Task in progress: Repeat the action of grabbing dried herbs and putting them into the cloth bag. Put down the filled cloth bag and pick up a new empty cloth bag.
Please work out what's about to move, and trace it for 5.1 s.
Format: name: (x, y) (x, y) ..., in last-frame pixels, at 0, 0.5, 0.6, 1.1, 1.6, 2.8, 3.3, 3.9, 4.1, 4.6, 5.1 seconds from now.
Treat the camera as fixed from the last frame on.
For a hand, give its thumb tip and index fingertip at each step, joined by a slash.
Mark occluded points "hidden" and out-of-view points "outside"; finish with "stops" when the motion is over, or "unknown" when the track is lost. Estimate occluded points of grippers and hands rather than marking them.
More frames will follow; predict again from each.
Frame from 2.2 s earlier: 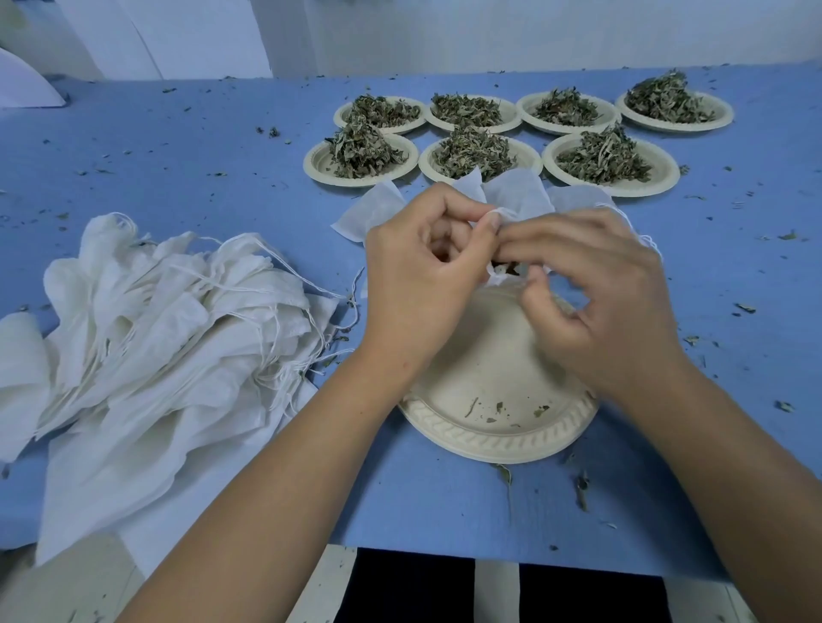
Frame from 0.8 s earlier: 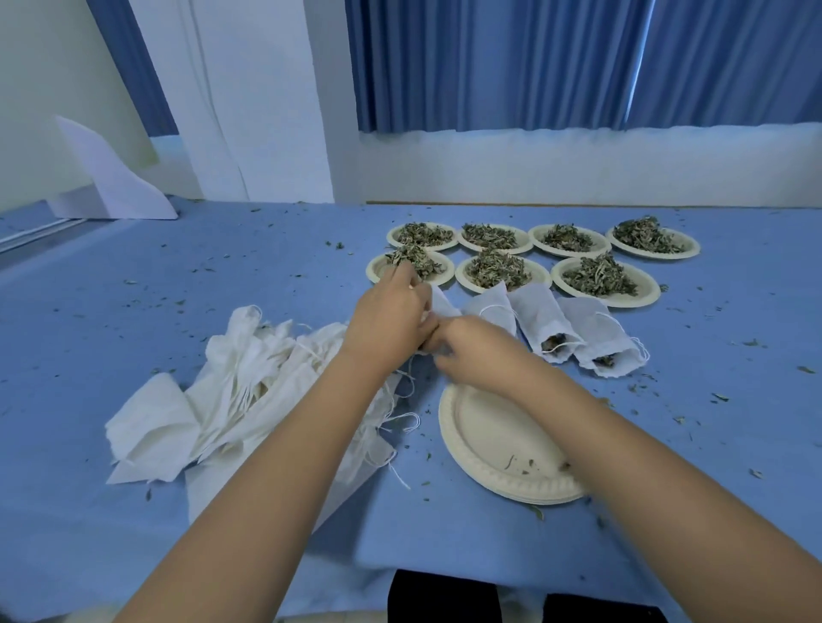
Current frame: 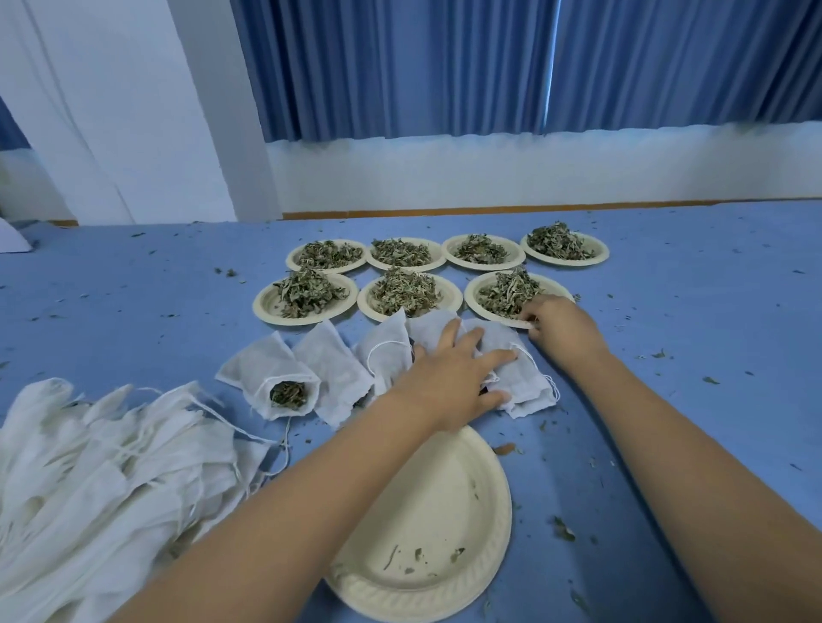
paper plate of dried herbs: (518, 299) (509, 299) (493, 340) (424, 488) (407, 507) (414, 514) stops
white drawstring cloth bag: hidden hidden hidden hidden hidden (395, 361) (388, 352) (347, 340) (361, 353) (364, 358) (353, 356)
clump of dried herbs: hidden hidden hidden hidden hidden hidden hidden (395, 458) (395, 444) (401, 408) (418, 398)
left hand: (506, 391)/(514, 347) (429, 288)/(439, 294) (422, 301)/(418, 307) (327, 460)/(327, 472) (202, 470)/(218, 450) (390, 353)/(391, 339) (424, 374)/(423, 356) (370, 381)/(371, 383) (382, 397)/(377, 390) (383, 391)/(397, 391) (397, 377)/(406, 380)
right hand: (541, 326)/(524, 317) (529, 342)/(507, 337) (506, 388)/(481, 380) (404, 564)/(382, 564) outside/(361, 589) (412, 357)/(434, 362) (422, 359)/(426, 370) (412, 468)/(399, 451) (416, 453)/(404, 431) (403, 410)/(399, 397) (413, 398)/(411, 386)

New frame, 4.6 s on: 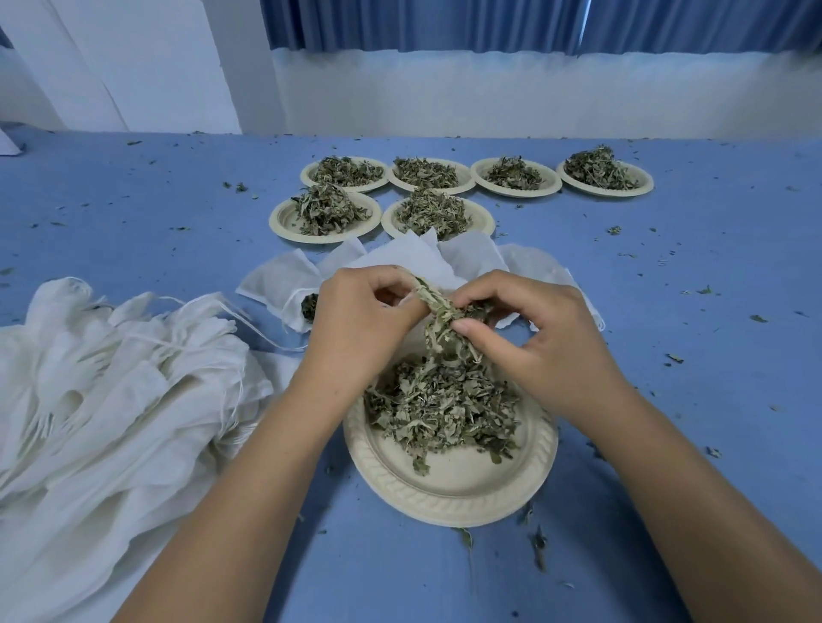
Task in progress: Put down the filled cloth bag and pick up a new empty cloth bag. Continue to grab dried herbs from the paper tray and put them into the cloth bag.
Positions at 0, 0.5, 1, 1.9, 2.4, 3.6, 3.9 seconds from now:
white drawstring cloth bag: (405, 267) (394, 263) (426, 286) (442, 296) (442, 307) (439, 320) (436, 320)
clump of dried herbs: (448, 319) (463, 311) (465, 308) (455, 302) hidden hidden hidden
left hand: (422, 304)/(440, 303) (440, 289)/(451, 291) (440, 287)/(449, 281) (436, 266)/(445, 265) (449, 277)/(460, 273) (430, 304)/(440, 300) (434, 283)/(440, 288)
right hand: (451, 320)/(446, 307) (459, 311)/(457, 299) (446, 329)/(442, 287) (481, 290)/(463, 292) (450, 328)/(453, 341) (471, 306)/(483, 274) (476, 309)/(468, 297)

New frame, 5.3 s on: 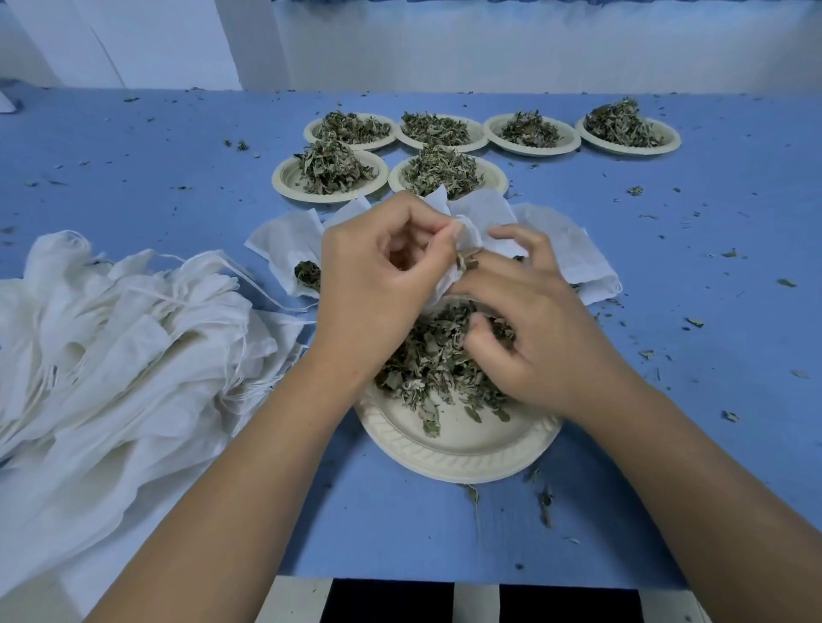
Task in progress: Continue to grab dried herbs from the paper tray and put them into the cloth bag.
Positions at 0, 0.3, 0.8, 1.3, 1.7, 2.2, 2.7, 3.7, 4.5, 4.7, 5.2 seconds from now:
white drawstring cloth bag: (455, 261) (453, 266) (446, 254) (447, 275) (372, 207) (437, 267) (448, 268) (449, 264) (421, 230) (435, 237) (432, 238)
clump of dried herbs: hidden hidden hidden hidden hidden (479, 322) (487, 278) (453, 278) hidden hidden hidden
clump of dried herbs: hidden hidden hidden hidden hidden hidden hidden hidden (448, 371) (452, 369) (461, 356)
left hand: (455, 224)/(460, 235) (458, 231)/(463, 241) (446, 219)/(455, 224) (452, 232)/(454, 241) (320, 141)/(334, 155) (432, 261)/(424, 264) (458, 244)/(456, 253) (444, 234)/(441, 251) (392, 199)/(395, 215) (409, 202)/(410, 221) (405, 201)/(407, 220)
right hand: (484, 301)/(453, 302) (492, 298)/(457, 257) (463, 285)/(454, 266) (481, 281)/(463, 291) (474, 291)/(485, 268) (467, 333)/(446, 325) (472, 278)/(462, 255) (463, 287)/(482, 251) (431, 422)/(400, 362) (428, 400)/(414, 372) (437, 378)/(424, 357)

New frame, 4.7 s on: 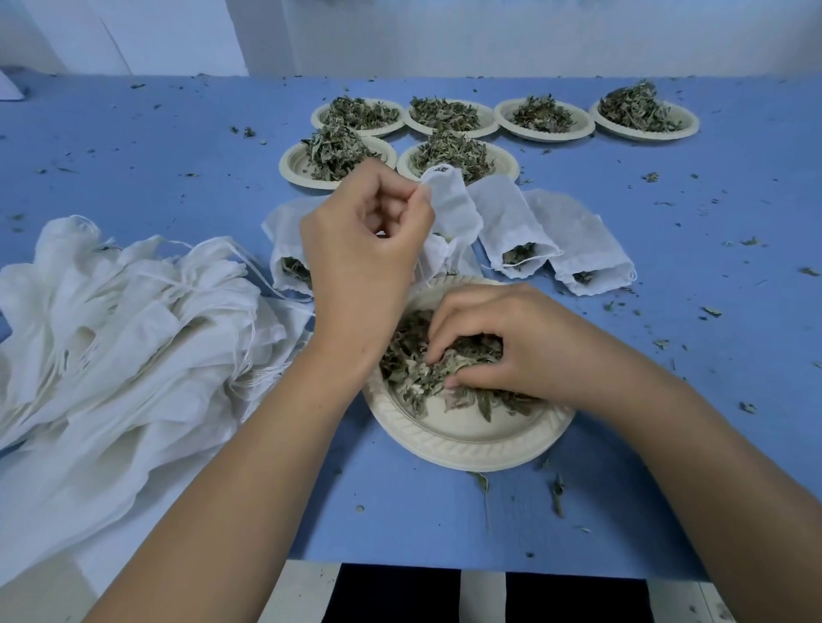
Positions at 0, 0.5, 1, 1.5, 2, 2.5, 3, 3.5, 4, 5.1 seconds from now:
white drawstring cloth bag: (446, 221) (443, 222) (458, 253) (467, 260) (482, 267) (478, 269) (481, 262) (472, 264) (459, 249) (475, 267)
clump of dried herbs: (462, 356) (471, 343) (512, 227) (489, 270) (509, 265) (498, 273) hidden hidden hidden hidden
left hand: (419, 185)/(421, 204) (416, 184)/(417, 202) (455, 216)/(448, 236) (467, 222)/(460, 237) (483, 240)/(476, 251) (482, 235)/(479, 246) (485, 223)/(482, 234) (475, 224)/(473, 236) (459, 209)/(451, 230) (475, 221)/(472, 239)
right hand: (438, 387)/(423, 359) (447, 365)/(433, 344) (512, 237)/(529, 213) (495, 260)/(481, 234) (490, 263)/(479, 256) (496, 266)/(486, 261) (478, 271)/(454, 278) (479, 258)/(481, 260) (453, 288)/(457, 265) (493, 237)/(503, 235)

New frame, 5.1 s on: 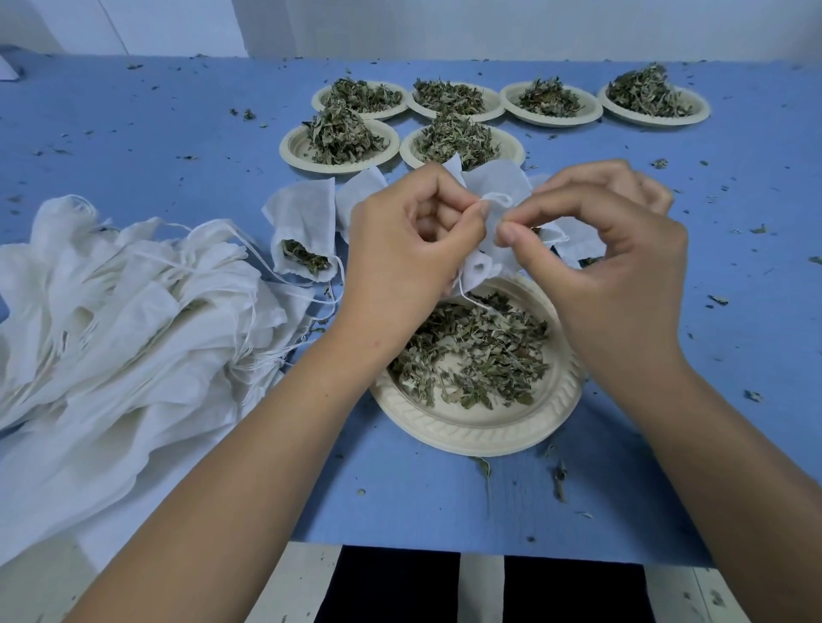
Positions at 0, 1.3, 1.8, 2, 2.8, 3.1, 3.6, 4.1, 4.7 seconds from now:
white drawstring cloth bag: (480, 251) (459, 242) (477, 255) (473, 238) (468, 221) (469, 216) (463, 208) (469, 233) (470, 241)
clump of dried herbs: hidden (501, 243) (507, 245) (489, 239) (472, 229) (469, 222) (463, 216) hidden hidden
clump of dried herbs: hidden hidden hidden hidden hidden (475, 321) (476, 304) (519, 219) (495, 256)
left hand: (481, 204)/(477, 222) (469, 197)/(465, 211) (486, 207)/(485, 221) (469, 188)/(469, 202) (453, 177)/(455, 194) (450, 174)/(450, 189) (438, 160)/(438, 182) (467, 186)/(465, 200) (476, 196)/(477, 209)
right hand: (500, 219)/(510, 217) (513, 246)/(510, 229) (494, 241)/(485, 233) (520, 225)/(491, 225) (543, 203)/(536, 300) (457, 315)/(461, 302) (462, 311)/(452, 289) (524, 209)/(544, 170) (503, 233)/(502, 230)

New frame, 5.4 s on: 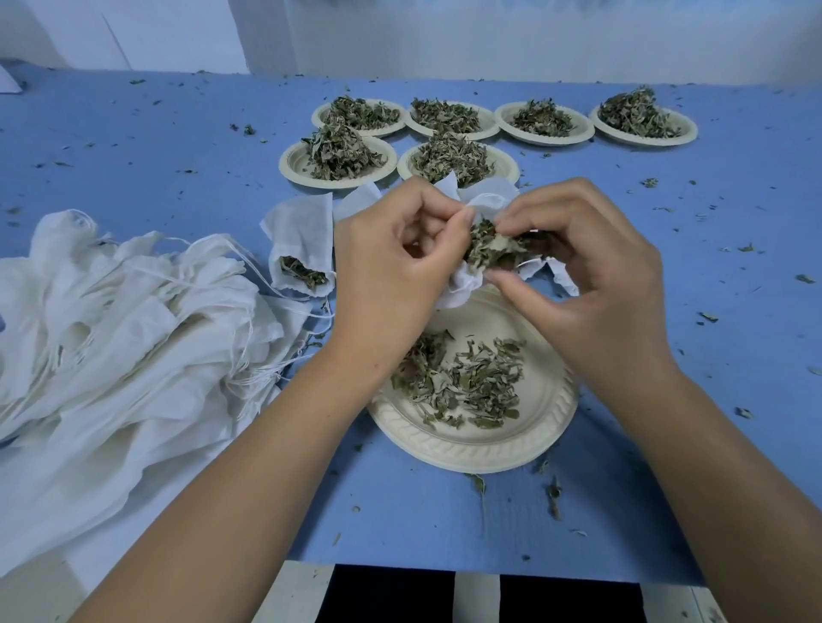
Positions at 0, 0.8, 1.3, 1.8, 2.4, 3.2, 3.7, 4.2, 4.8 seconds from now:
white drawstring cloth bag: (467, 259) (472, 262) (475, 269) (469, 254) (471, 257) (458, 229) (456, 231) (475, 270) (458, 231)
clump of dried herbs: hidden hidden hidden hidden hidden (470, 360) (483, 302) (469, 272) (454, 237)
left hand: (465, 208)/(468, 222) (474, 217)/(475, 229) (484, 221)/(486, 232) (469, 205)/(468, 220) (472, 214)/(471, 230) (433, 182)/(433, 203) (436, 186)/(435, 209) (485, 225)/(487, 236) (439, 182)/(439, 201)
right hand: (488, 260)/(499, 226) (496, 249)/(496, 244) (481, 288)/(468, 305) (471, 297)/(457, 252) (508, 227)/(507, 231) (468, 413)/(423, 341) (471, 314)/(459, 280) (482, 267)/(477, 261) (468, 294)/(487, 308)

